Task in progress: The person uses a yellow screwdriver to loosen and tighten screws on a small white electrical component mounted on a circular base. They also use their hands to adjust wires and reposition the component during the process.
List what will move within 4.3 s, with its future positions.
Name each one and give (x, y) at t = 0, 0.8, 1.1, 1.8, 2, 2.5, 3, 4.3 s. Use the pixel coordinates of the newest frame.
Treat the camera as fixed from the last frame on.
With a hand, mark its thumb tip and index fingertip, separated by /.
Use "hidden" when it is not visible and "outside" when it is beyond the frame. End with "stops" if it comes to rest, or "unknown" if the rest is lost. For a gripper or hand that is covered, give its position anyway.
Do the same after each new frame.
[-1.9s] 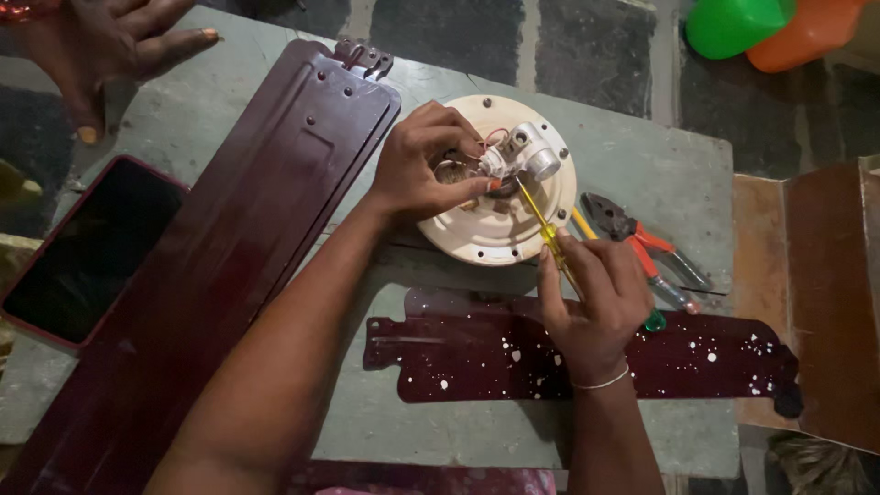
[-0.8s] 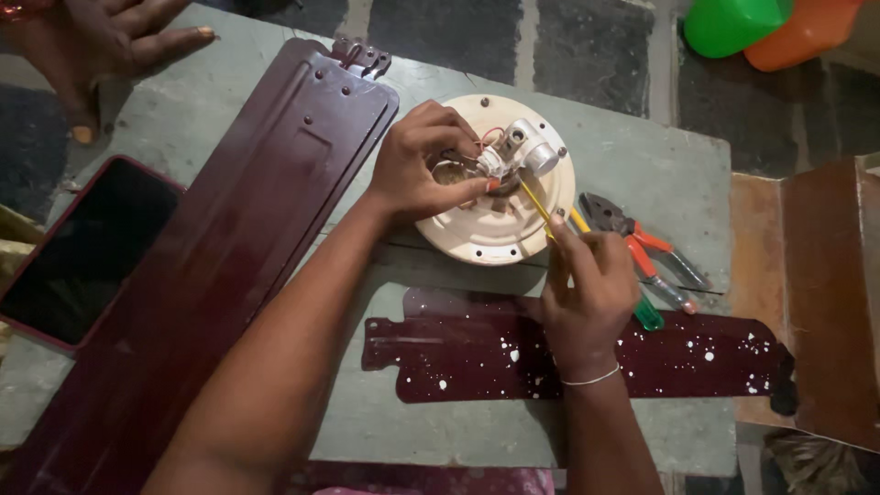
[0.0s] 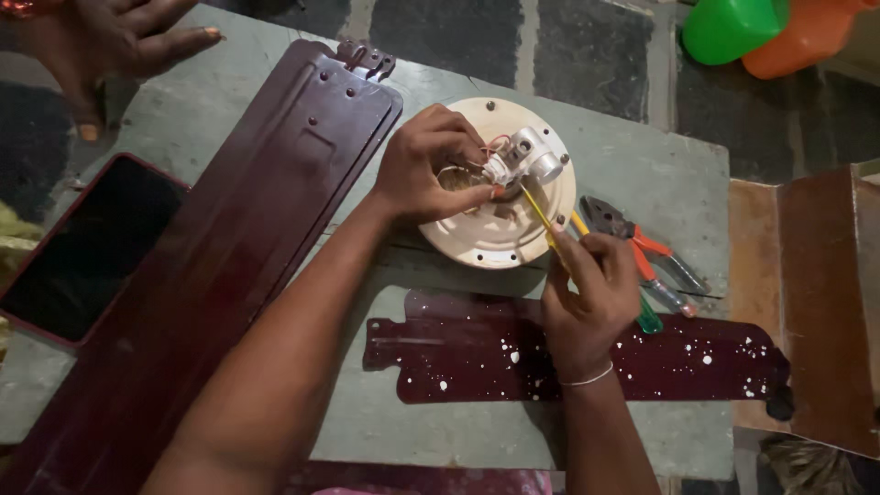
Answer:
right hand: (556, 253)/(561, 225) (550, 244)/(558, 222) (558, 248)/(566, 214) (545, 242)/(560, 234) (546, 244)/(560, 236) (542, 239)/(555, 231) (545, 239)/(557, 232) (566, 234)/(565, 230)

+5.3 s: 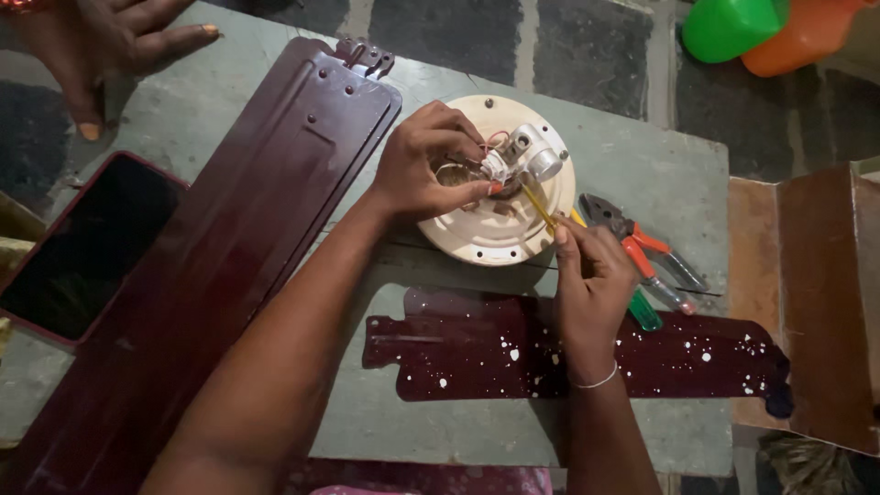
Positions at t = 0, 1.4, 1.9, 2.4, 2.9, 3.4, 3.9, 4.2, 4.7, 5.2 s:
right hand: (558, 228)/(559, 215) (544, 230)/(548, 218) (536, 236)/(553, 215) (541, 232)/(555, 218) (542, 230)/(552, 220) (538, 230)/(553, 215) (551, 241)/(556, 211) (565, 259)/(561, 218) (546, 230)/(541, 218) (540, 235)/(556, 209)

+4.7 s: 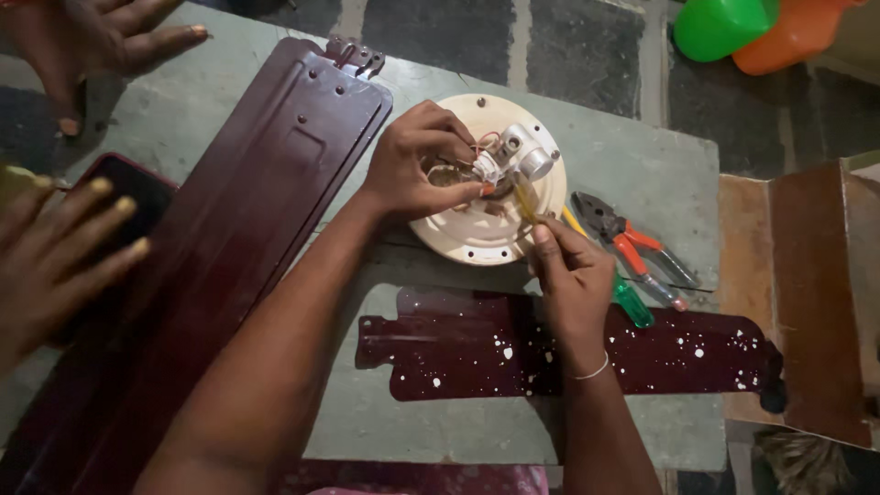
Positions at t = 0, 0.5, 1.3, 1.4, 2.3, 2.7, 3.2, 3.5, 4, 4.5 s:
right hand: (539, 230)/(534, 218) (533, 235)/(549, 209) (552, 240)/(555, 207) (543, 241)/(554, 210) (536, 238)/(549, 211) (532, 232)/(544, 223) (536, 235)/(554, 213) (544, 233)/(554, 213) (536, 230)/(552, 210) (541, 233)/(554, 219)

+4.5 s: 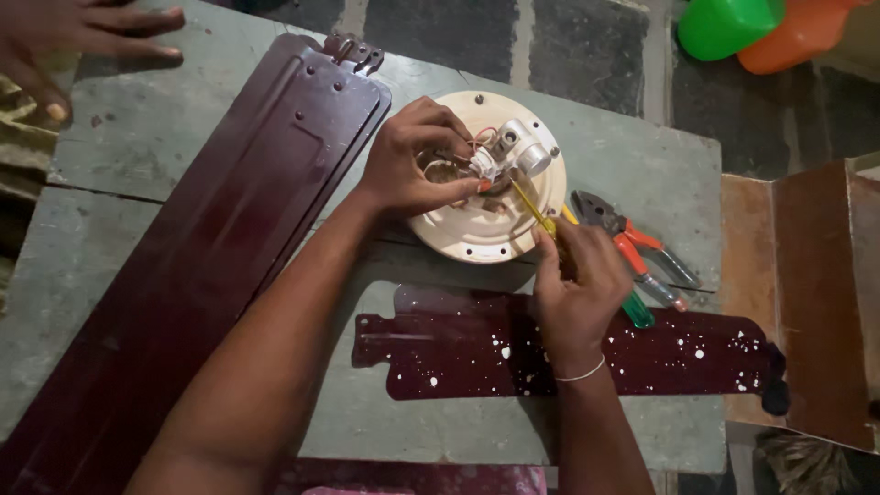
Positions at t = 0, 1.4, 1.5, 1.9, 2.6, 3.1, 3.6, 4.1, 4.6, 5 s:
right hand: (543, 233)/(555, 218) (541, 230)/(558, 214) (538, 237)/(552, 225) (532, 234)/(547, 219) (537, 231)/(545, 219) (543, 230)/(545, 216) (538, 248)/(533, 218) (548, 224)/(542, 218) stops

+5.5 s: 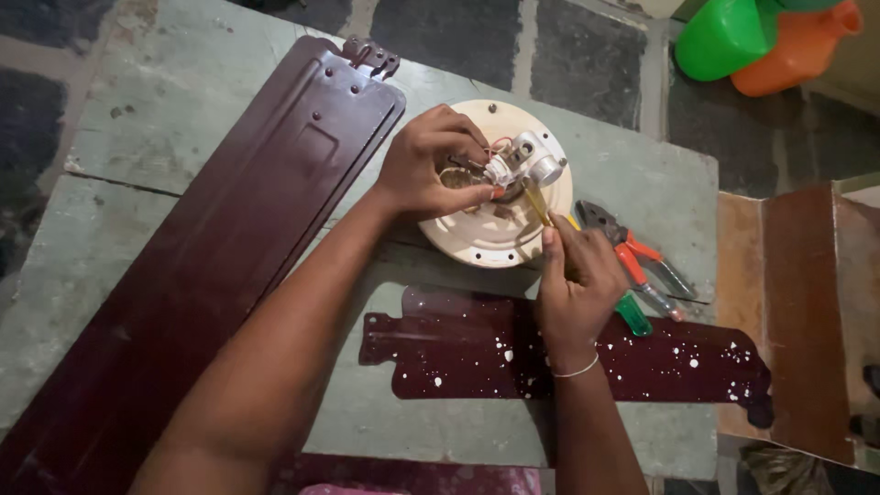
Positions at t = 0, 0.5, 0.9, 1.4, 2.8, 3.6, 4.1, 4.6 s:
yellow screwdriver: (557, 239) (558, 238) (613, 233) (646, 234) stops
right hand: (545, 230)/(556, 211) (562, 253)/(545, 215) (598, 217)/(613, 204) (638, 227)/(642, 206) (509, 206)/(522, 193) (514, 195)/(522, 192) stops

